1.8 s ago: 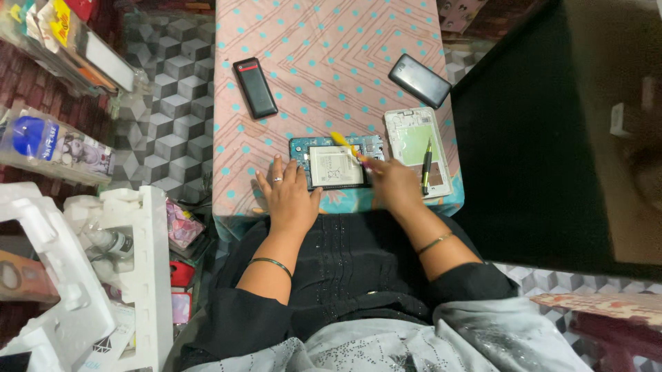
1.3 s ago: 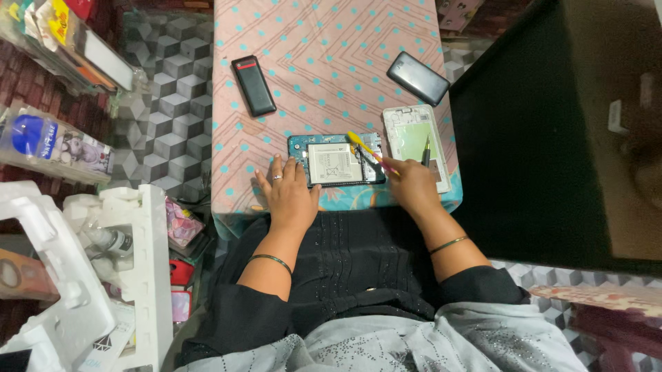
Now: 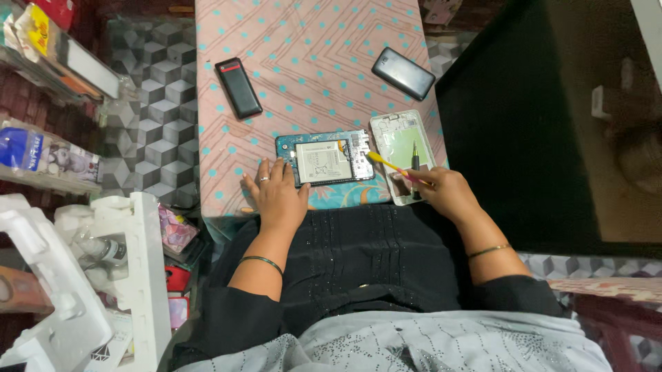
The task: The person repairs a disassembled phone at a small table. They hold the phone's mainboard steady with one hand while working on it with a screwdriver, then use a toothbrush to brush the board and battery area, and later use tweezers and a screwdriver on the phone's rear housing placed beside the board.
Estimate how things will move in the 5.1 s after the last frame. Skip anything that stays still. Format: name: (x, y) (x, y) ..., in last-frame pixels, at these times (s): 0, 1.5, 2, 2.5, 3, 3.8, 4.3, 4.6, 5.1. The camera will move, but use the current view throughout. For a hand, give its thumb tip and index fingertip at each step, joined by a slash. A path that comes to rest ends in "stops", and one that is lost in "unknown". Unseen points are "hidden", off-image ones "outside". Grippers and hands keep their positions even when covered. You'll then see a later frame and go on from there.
yellow and pink toothbrush: (408, 175) (426, 179) (423, 182) (404, 163) (402, 178) (396, 179) (389, 164) (339, 168) (353, 162)
right hand: (416, 187)/(410, 171) (428, 207)/(434, 178) (428, 210)/(429, 178) (405, 175)/(410, 156) (410, 189)/(402, 174) (407, 190)/(399, 175) (396, 175)/(390, 159) (350, 178)/(341, 164) (361, 176)/(352, 160)

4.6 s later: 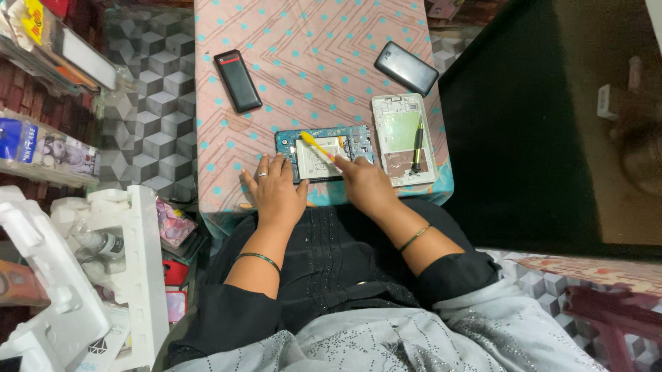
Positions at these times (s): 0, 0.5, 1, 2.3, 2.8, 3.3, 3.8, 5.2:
yellow and pink toothbrush: (337, 162) (351, 157) (320, 181) (384, 152) (391, 168) (398, 163) (363, 188) (238, 151)
left hand: (305, 185)/(287, 163) (307, 182)/(287, 160) (306, 181)/(269, 146) (307, 184)/(291, 161) (305, 184)/(290, 161) (306, 186)/(292, 157) (358, 231)/(352, 226) (308, 203)/(290, 173)
right hand: (348, 173)/(339, 159) (359, 171)/(350, 155) (330, 189)/(317, 174) (391, 164)/(385, 147) (401, 180)/(392, 163) (397, 176)/(393, 166) (357, 198)/(358, 189) (396, 159)/(404, 144)

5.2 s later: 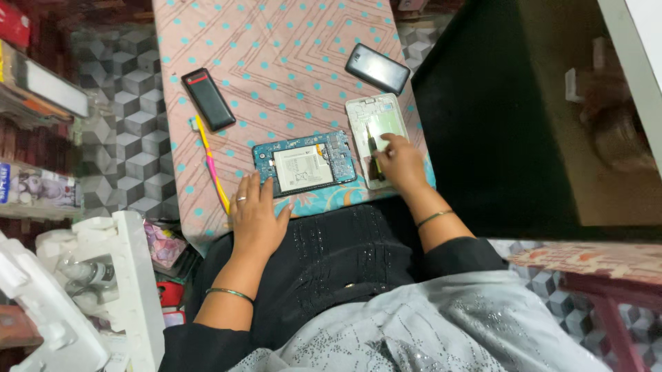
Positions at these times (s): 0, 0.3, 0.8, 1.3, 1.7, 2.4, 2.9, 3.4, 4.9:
green and black screwdriver: (373, 151) (373, 151) (373, 151) (373, 151) (373, 151) hidden hidden hidden (344, 127)
left hand: (290, 207)/(269, 179) (293, 205)/(270, 175) (292, 204)/(268, 174) (294, 203)/(270, 175) (304, 205)/(284, 170) (350, 191)/(341, 155) stops
right hand: (376, 153)/(382, 137) (418, 150)/(420, 145) (402, 151)/(402, 148) (353, 150)/(356, 146) (351, 159)/(350, 155) (348, 137)/(349, 132) (346, 136)/(345, 133) (346, 137)/(347, 136) (375, 133)/(373, 123)

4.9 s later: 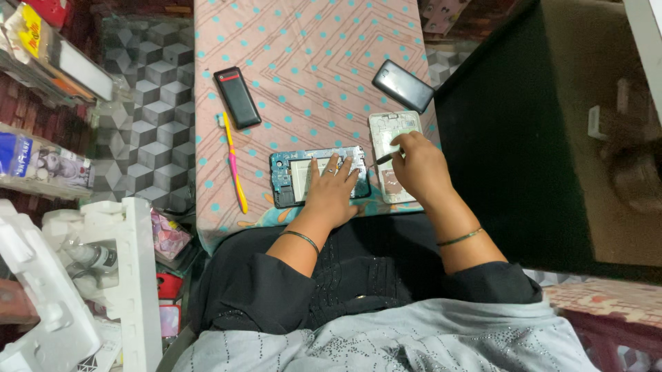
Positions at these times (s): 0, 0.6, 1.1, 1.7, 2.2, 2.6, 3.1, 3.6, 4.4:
green and black screwdriver: (389, 157) (384, 141) (379, 137) (379, 138) (378, 132) (376, 133) (375, 132) (373, 132) (369, 132)
left hand: (359, 208)/(356, 170) (361, 193)/(356, 160) (358, 190)/(356, 159) (361, 191)/(358, 157) (354, 181)/(357, 156) (358, 191)/(352, 168) (359, 193)/(352, 167) (359, 192)/(352, 169) (362, 191)/(354, 163)
right hand: (395, 154)/(394, 145) (380, 150)/(396, 121) (375, 145)/(392, 116) (375, 149)/(390, 120) (375, 145)/(390, 115) (373, 143)/(386, 116) (370, 141)/(386, 117) (373, 141)/(389, 118) (371, 144)/(383, 121)

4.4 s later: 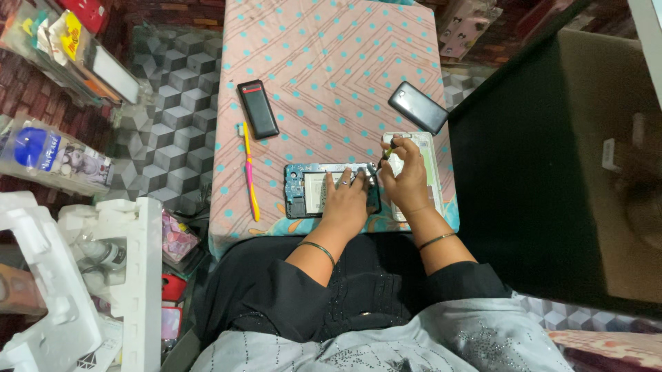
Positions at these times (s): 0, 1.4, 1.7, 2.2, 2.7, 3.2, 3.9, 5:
green and black screwdriver: (386, 156) (425, 185) (425, 190) (425, 190) (425, 190) (425, 190) (425, 190) (398, 188)
left hand: (372, 208)/(365, 180) (334, 217)/(319, 184) (323, 215)/(302, 185) (312, 219)/(297, 186) stops
right hand: (384, 163)/(397, 143) (410, 188)/(414, 168) (458, 182)/(461, 176) (431, 188)/(428, 185) (421, 186)/(422, 181) (381, 198)/(380, 196) (378, 198)/(377, 196) (391, 189)/(407, 167)

